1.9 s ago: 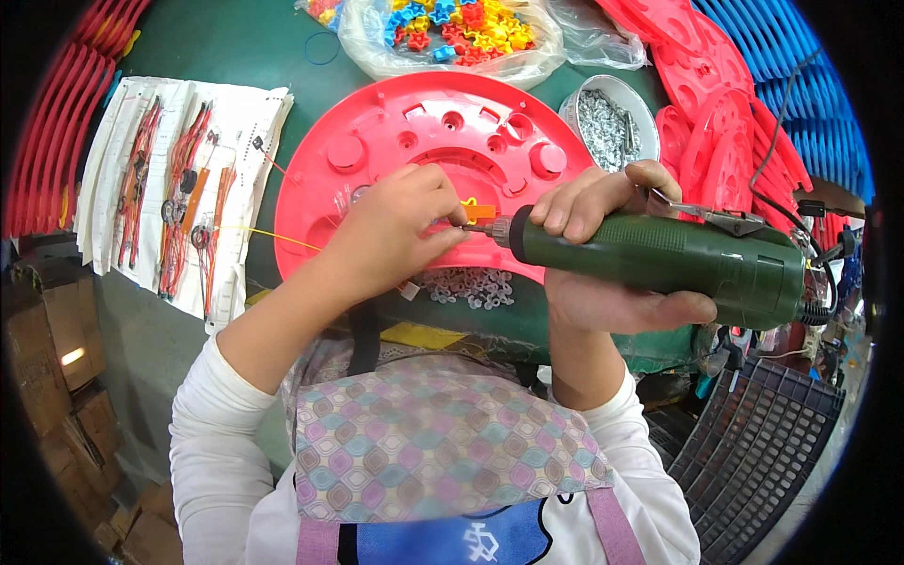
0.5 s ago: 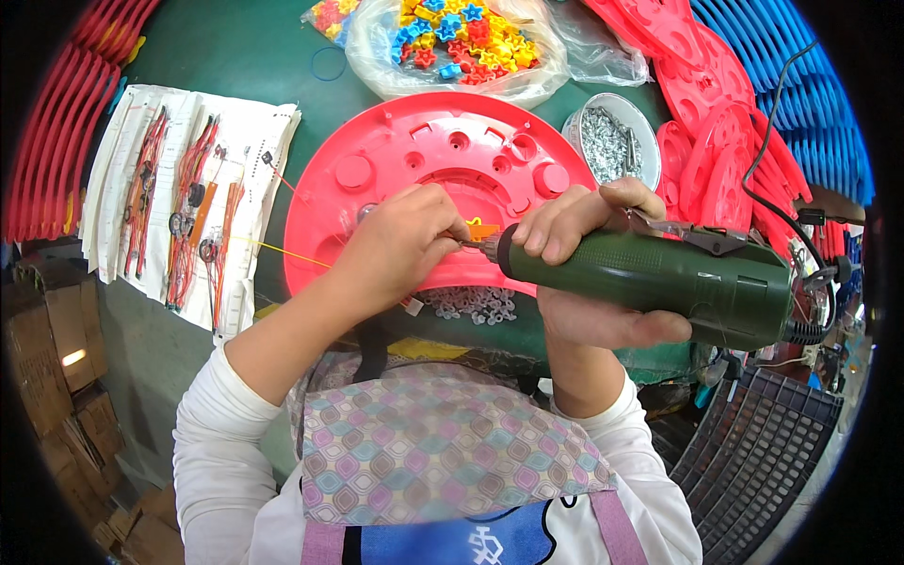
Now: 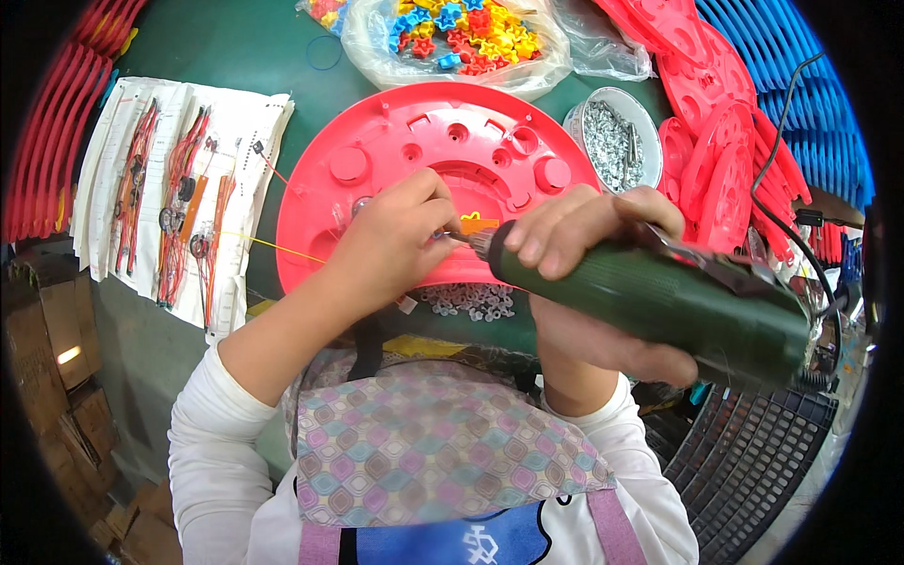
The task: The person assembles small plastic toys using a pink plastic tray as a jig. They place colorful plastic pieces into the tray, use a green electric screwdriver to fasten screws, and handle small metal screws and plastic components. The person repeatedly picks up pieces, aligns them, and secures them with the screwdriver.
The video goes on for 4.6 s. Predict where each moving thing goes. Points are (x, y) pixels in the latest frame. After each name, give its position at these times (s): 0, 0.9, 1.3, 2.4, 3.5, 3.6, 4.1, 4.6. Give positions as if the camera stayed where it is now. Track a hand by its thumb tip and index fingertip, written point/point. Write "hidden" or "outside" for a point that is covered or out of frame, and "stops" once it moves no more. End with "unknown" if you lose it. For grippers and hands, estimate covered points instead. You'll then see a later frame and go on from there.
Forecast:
green electric screwdriver: (650, 297) (660, 272) (669, 268) (688, 278) (735, 293) (722, 283) (730, 307) (711, 319)
left hand: (449, 243)/(451, 227) (459, 235)/(458, 223) (478, 233)/(473, 221) (484, 242)/(485, 228) (485, 243)/(499, 211) (524, 256)/(542, 224) (563, 263)/(570, 243) (548, 266)/(556, 253)
right hand: (689, 406)/(621, 168) (687, 373)/(617, 159) (688, 351)/(611, 168) (714, 375)/(665, 177) (754, 347)/(732, 224) (743, 320)/(712, 217) (749, 366)/(752, 247) (728, 398)/(736, 248)

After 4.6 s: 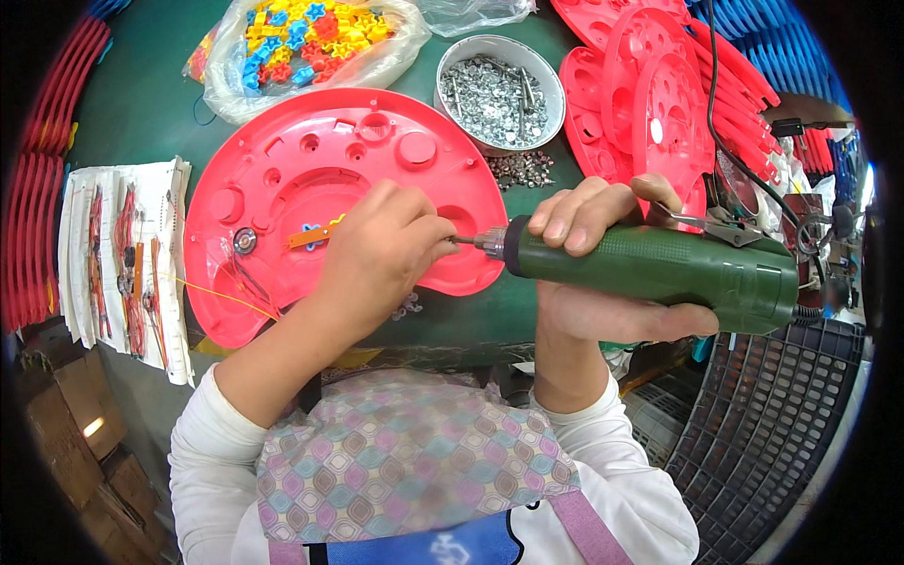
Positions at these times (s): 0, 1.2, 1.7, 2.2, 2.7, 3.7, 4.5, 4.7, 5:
green electric screwdriver: (650, 267) (670, 238) (625, 243) (611, 226) (640, 240) (451, 258) (211, 280) (210, 267) (198, 274)
left hand: (446, 247)/(446, 232) (437, 263)/(446, 231) (418, 255)/(432, 231) (418, 256)/(433, 230) (412, 259)/(436, 233) (306, 254)/(301, 240) (231, 308)/(224, 299) (236, 304)/(229, 297) (238, 303)/(231, 292)
right hand: (707, 366)/(655, 159) (722, 312)/(641, 141) (664, 328)/(568, 152) (645, 282)/(519, 133) (659, 283)/(602, 162) (632, 390)/(331, 76) (234, 376)/(180, 206) (185, 346)/(193, 202) (179, 354)/(187, 205)

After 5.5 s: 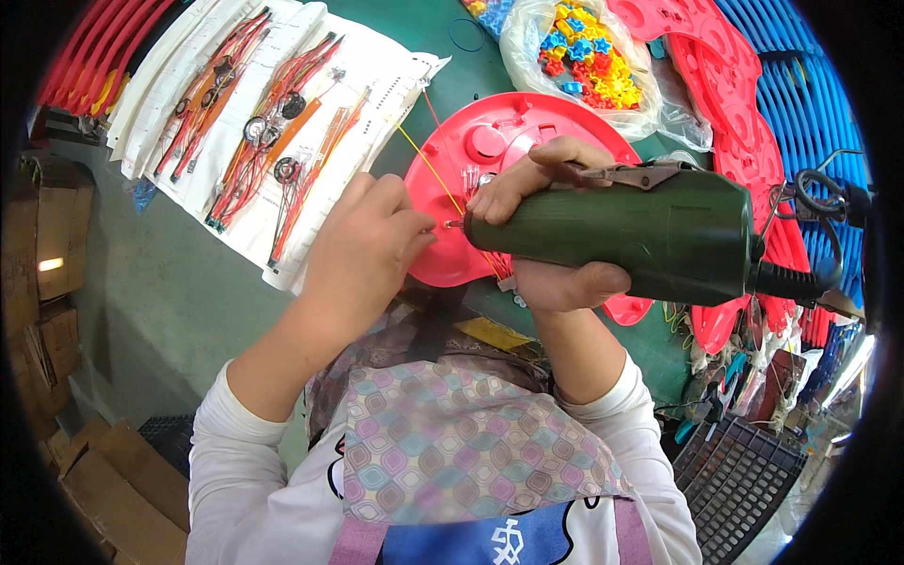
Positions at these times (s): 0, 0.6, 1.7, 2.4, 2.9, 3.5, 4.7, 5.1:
green electric screwdriver: (619, 230) (602, 188) (710, 280) (701, 260) (710, 268) (700, 250) (757, 286) (749, 268)
wire harness with round buzzer: (477, 184) (477, 184) hidden (504, 207) (547, 216) (509, 215) (562, 144) (564, 161)
left hand: (425, 238)/(426, 225) (425, 245)/(423, 233) (524, 241)/(524, 217) (490, 225)/(520, 186) (535, 199)/(542, 188) (495, 224)/(498, 196) (601, 197)/(619, 180) (646, 206)/(655, 201)
right hand: (635, 298)/(527, 133) (646, 269)/(492, 120) (731, 362)/(698, 181) (727, 339)/(666, 163) (755, 328)/(700, 171) (738, 298)/(693, 176) (777, 301)/(758, 245) (762, 268)/(738, 222)

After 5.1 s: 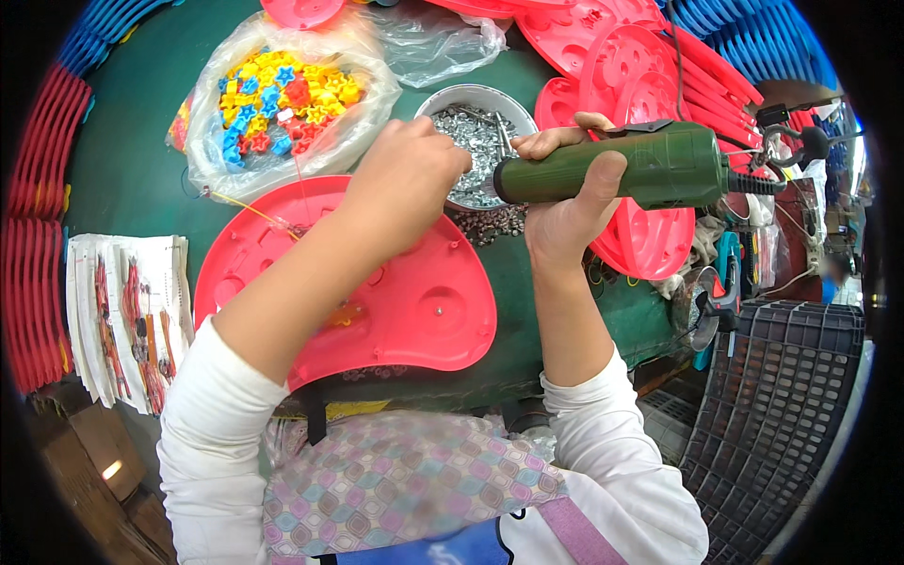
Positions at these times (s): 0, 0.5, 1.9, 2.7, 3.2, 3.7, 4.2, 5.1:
green electric screwdriver: (619, 169) (665, 205) (488, 171) (398, 185) (408, 179) (383, 174) (327, 181) (664, 269)
wire harness with round buzzer: (298, 233) (298, 233) (367, 216) (351, 219) (365, 218) (363, 219) (362, 219) (354, 264)
left hand: (447, 183)/(457, 168) (459, 203)/(457, 185) (371, 227)/(368, 215) (354, 230)/(354, 199) (347, 236)/(335, 226) (355, 233)/(343, 215) (348, 228)/(347, 212) (278, 255)/(278, 243)
right hand: (628, 162)/(572, 113) (736, 257)/(662, 131) (541, 185)/(457, 105) (593, 251)/(425, 79) (566, 209)/(421, 88) (511, 195)/(403, 98) (473, 216)/(373, 116) (707, 241)/(633, 225)

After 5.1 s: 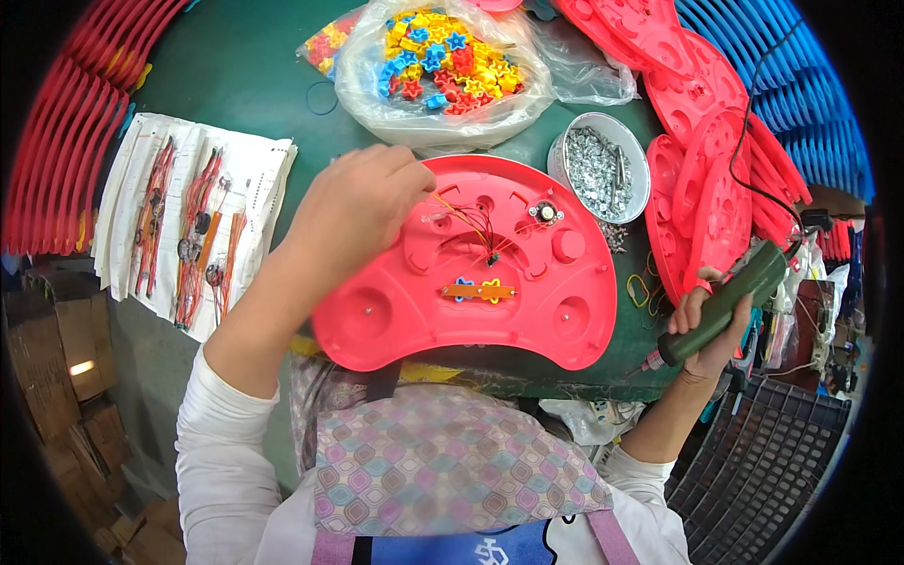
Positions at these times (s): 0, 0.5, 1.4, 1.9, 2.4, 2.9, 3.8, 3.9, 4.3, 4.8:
green electric screwdriver: (723, 305) (707, 268) stops
wire harness with round buzzer: (487, 229) (483, 232) (497, 235) (499, 231) (475, 233) (487, 238) (500, 237) (500, 236) (507, 238) (238, 10)
left hand: (411, 196)/(417, 185) (430, 230)/(425, 223) (491, 233)/(487, 239) (466, 221)/(464, 211) (440, 245)/(425, 208) (443, 245)/(436, 217) (467, 239)/(466, 204) (462, 237)/(464, 206) (466, 228)/(472, 210) (437, 254)/(446, 202)
right hand: (751, 297)/(700, 270) (570, 277)/(594, 240) (494, 262)/(498, 238) (501, 223)/(486, 201) (462, 222)/(454, 216) (472, 217)/(460, 204) (493, 206)/(496, 198) (490, 204)/(495, 200) (515, 209)/(512, 198) (528, 231)/(529, 222)

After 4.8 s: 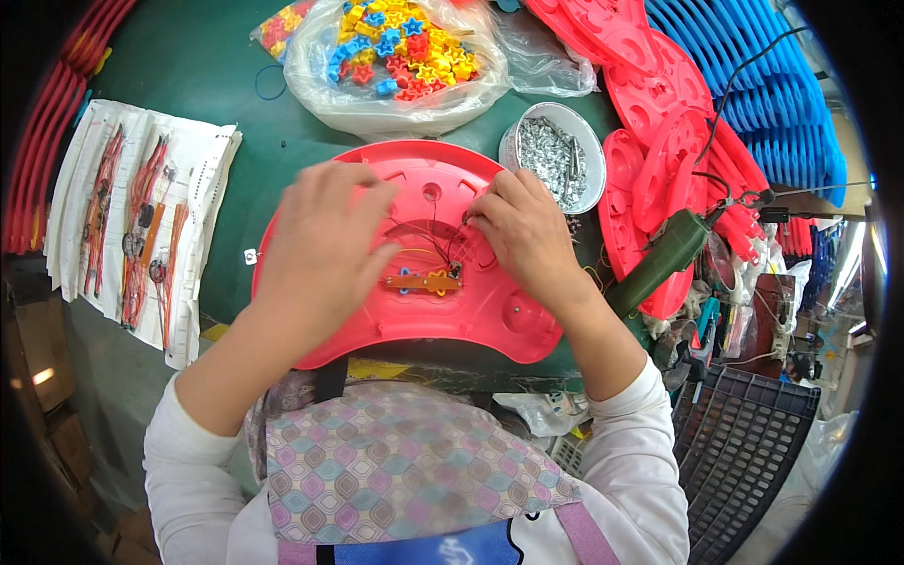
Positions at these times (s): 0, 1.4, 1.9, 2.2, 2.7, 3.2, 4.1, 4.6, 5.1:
pink plastic tray: (410, 251) (201, 1) outside stops
yellow plastic flower: hidden hidden hidden (488, 3) (411, 139) (274, 260) (281, 323) hidden hidden
blue plastic flower: hidden hidden hidden outside (424, 82) (502, 281) (526, 315) (526, 315) hidden
pink plastic tray: (675, 177) (675, 177) (675, 177) (675, 177) (675, 177) (675, 177) (754, 273) (472, 208) (406, 201)
left hand: (382, 244)/(391, 190) (144, 61)/(127, 66) (253, 42)/outside (309, 65)/(323, 18) (419, 148)/(412, 92) (263, 270)/(276, 225) (481, 377)/(515, 322) (285, 293)/(290, 216) (261, 250)/(248, 218)
right hand: (476, 221)/(478, 212) (513, 35)/(519, 26) outside (504, 15)/(505, 5) (429, 140)/(433, 130) (509, 289)/(513, 269) (733, 340)/(739, 345) (617, 342)/(673, 326) (524, 276)/(533, 232)

